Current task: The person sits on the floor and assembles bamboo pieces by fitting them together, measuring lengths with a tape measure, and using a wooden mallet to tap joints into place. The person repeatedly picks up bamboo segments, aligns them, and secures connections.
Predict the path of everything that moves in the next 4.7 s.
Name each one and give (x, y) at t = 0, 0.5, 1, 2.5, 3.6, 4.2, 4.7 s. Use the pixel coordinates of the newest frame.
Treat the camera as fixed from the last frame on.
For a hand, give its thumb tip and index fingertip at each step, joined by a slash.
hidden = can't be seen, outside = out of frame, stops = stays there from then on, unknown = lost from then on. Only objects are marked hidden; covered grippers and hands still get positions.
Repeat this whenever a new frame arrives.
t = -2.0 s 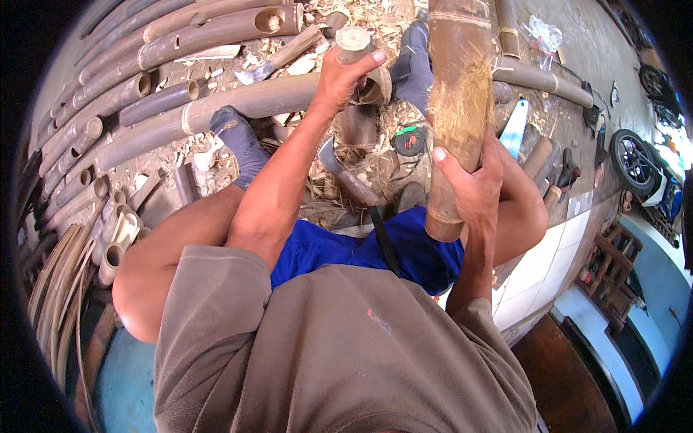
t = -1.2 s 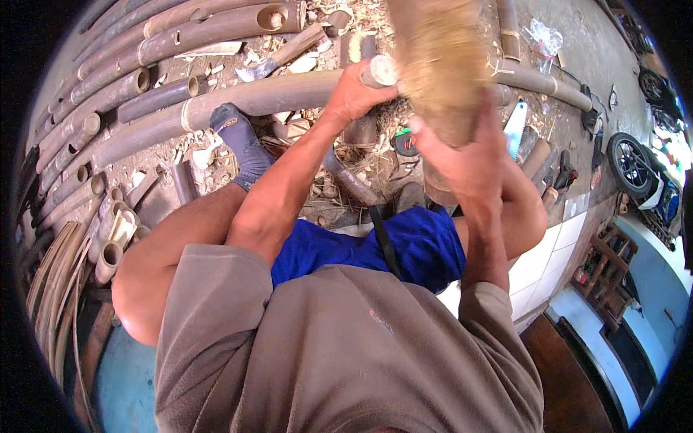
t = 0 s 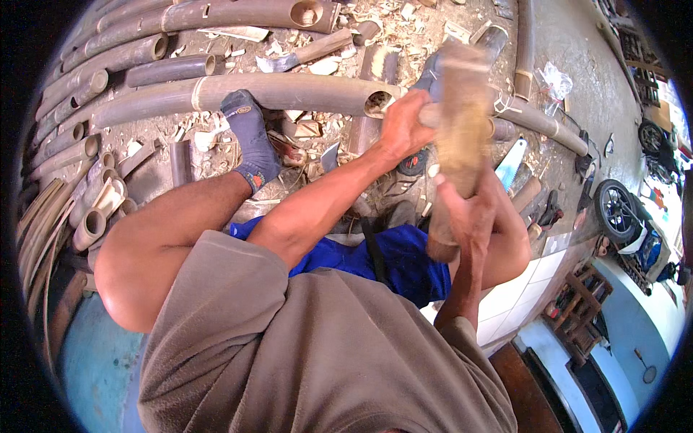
frayed bamboo mallet: (460, 146) (494, 169) (481, 161) (514, 162) stops
wooden-handled chisel: (424, 115) (429, 133) (419, 63) hidden hidden hidden (321, 81)
long bamboo pole with a hole near its end: (238, 91) (238, 91) (238, 91) (224, 90) (228, 87) (222, 55) (154, 13)
short dark mottled bamboo tube: (487, 49) (487, 49) (487, 49) (498, 83) (391, 332) (393, 304) (415, 360)
left hand: (442, 123)/(427, 109) (439, 142)/(429, 125) (438, 79)/(421, 57) (361, 92)/(341, 72) (322, 106)/(327, 67) (301, 64)/(307, 14) (178, 26)/outside
right hand: (452, 182)/(482, 159) (448, 206)/(485, 182) (460, 178)/(477, 165) (499, 89)/(488, 89) (400, 271)/(392, 254) (387, 258)/(377, 241) (429, 282)/(364, 258)

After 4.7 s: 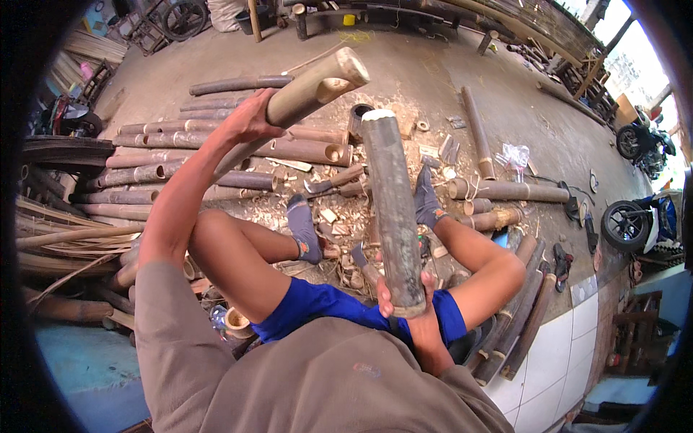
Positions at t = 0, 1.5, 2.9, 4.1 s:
long bamboo pole with a hole near its end: (254, 128) (285, 141) (273, 149) (277, 137)
short dark mottled bamboo tube: (394, 211) (411, 234) (379, 210) (403, 152)
left hand: (282, 133)/(281, 94) (297, 162)/(296, 124) (302, 162)/(301, 123) (323, 147)/(307, 102)
right hand: (430, 272)/(380, 262) (420, 268)/(387, 255) (376, 248)/(384, 227) (400, 181)/(416, 155)

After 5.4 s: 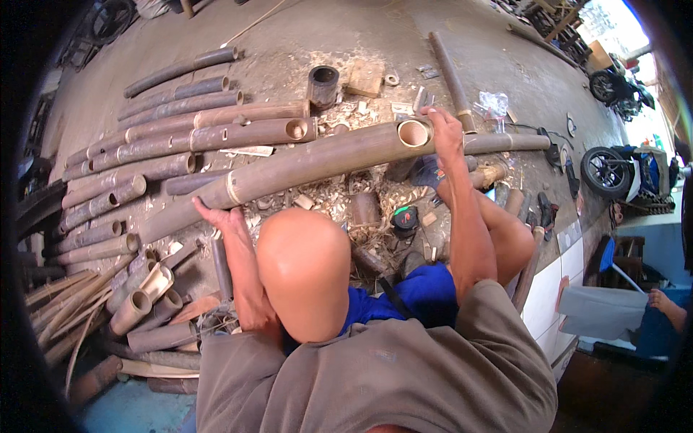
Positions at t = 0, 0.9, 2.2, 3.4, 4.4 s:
long bamboo pole with a hole near its end: (281, 173) (287, 168) (298, 180) (291, 152) (286, 183)
short dark mottled bamboo tube: (403, 165) (407, 169) (457, 159) (473, 85) (420, 125)
left hand: (191, 197)/(205, 183) (182, 192)/(196, 183) (175, 215)/(191, 196) (149, 239)/(165, 218) (208, 223)/(231, 205)
right hand: (432, 109)/(421, 107) (436, 116)/(425, 112) (356, 193)/(362, 144) (325, 114)/(374, 105) (359, 141)/(375, 124)

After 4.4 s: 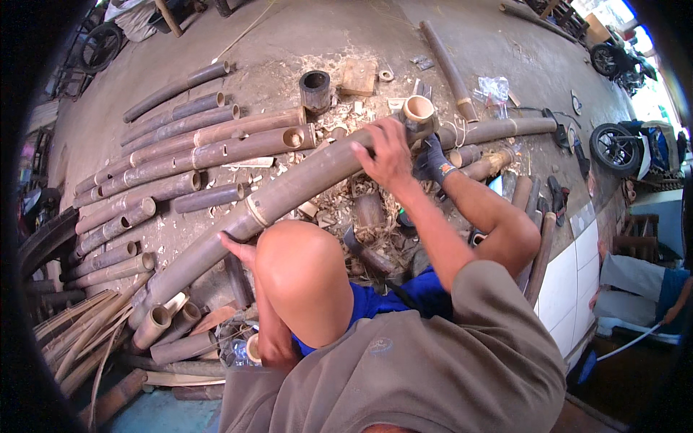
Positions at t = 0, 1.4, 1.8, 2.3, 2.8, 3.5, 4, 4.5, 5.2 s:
long bamboo pole with a hole near its end: (287, 193) (217, 107) (200, 97) (204, 86) (219, 98) (219, 105) (215, 106) (218, 110) (220, 115)
short dark mottled bamboo tube: (416, 121) (412, 130) (380, 115) (373, 119) (379, 142) (392, 145) (390, 147) (388, 153) (382, 164)
left hand: (217, 237)/(239, 217) (140, 146)/(161, 101) (119, 135)/(139, 92) (124, 118)/(149, 74) (141, 115)/(169, 77) (142, 117)/(168, 79) (131, 129)/(162, 80) (136, 124)/(166, 83) (145, 117)/(178, 85)
right hand: (353, 145)/(368, 125) (291, 257)/(299, 250) (355, 239)/(357, 233) (473, 55)/(440, 50) (417, 59)/(401, 74) (447, 66)/(421, 64) (439, 79)/(423, 68) (439, 80)/(421, 78) (431, 78)/(415, 96)

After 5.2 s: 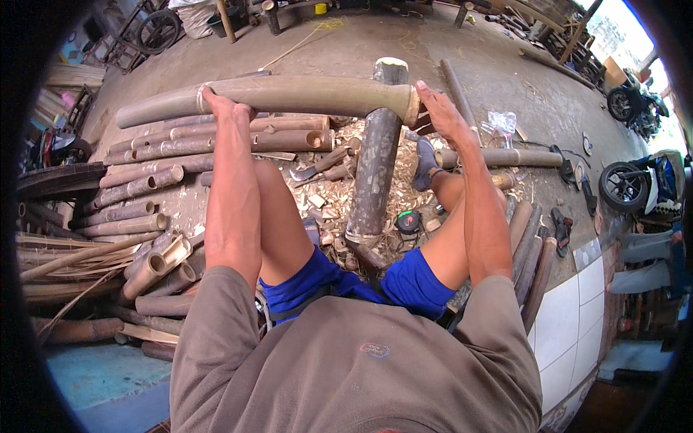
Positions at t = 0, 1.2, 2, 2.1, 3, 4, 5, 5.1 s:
long bamboo pole with a hole near its end: (260, 94) (246, 85) (237, 88) (239, 88) (252, 87) (269, 88) (260, 91) (261, 91)
short dark mottled bamboo tube: (378, 154) (373, 129) (366, 110) (368, 111) (374, 119) (383, 128) stops
left hand: (203, 84)/(232, 71) (176, 107)/(206, 67) (174, 117)/(188, 83) (175, 117)/(190, 83) (186, 115)/(207, 78) (202, 96)/(225, 73) stops
right hand: (418, 84)/(409, 103) (412, 89)/(410, 81) (407, 90)/(407, 71) (407, 91)/(407, 72) (409, 94)/(409, 79) (432, 75)/(416, 92) (431, 78)/(414, 99) (432, 79)/(420, 97)

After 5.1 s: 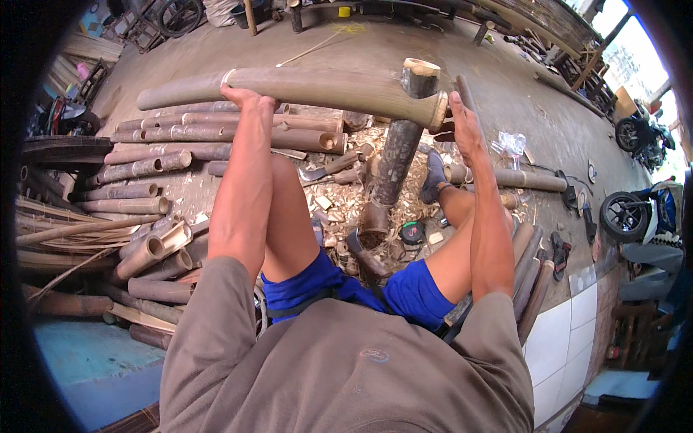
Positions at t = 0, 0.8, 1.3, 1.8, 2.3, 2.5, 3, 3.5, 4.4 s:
long bamboo pole with a hole near its end: (284, 86) (280, 87) (276, 86) (269, 85) (272, 86) (273, 86) (272, 86) (277, 76) (304, 183)
short dark mottled bamboo tube: (402, 139) (400, 138) (401, 131) (396, 119) (389, 125) (389, 126) (391, 130) (400, 127) (426, 193)
left hand: (225, 80)/(248, 60) (220, 81)/(242, 60) (223, 84)/(244, 64) (219, 85)/(239, 65) (216, 89)/(236, 70) (217, 91)/(237, 69) (210, 90)/(232, 65) (205, 77)/(236, 55) (246, 168)/(259, 174)
right hand: (454, 94)/(439, 110) (450, 94)/(432, 107) (448, 94)/(436, 100) (429, 110)/(431, 106) (414, 123)/(424, 114) (414, 125)/(427, 117) (413, 131)/(427, 115) (417, 114)/(449, 78) (419, 190)/(417, 184)

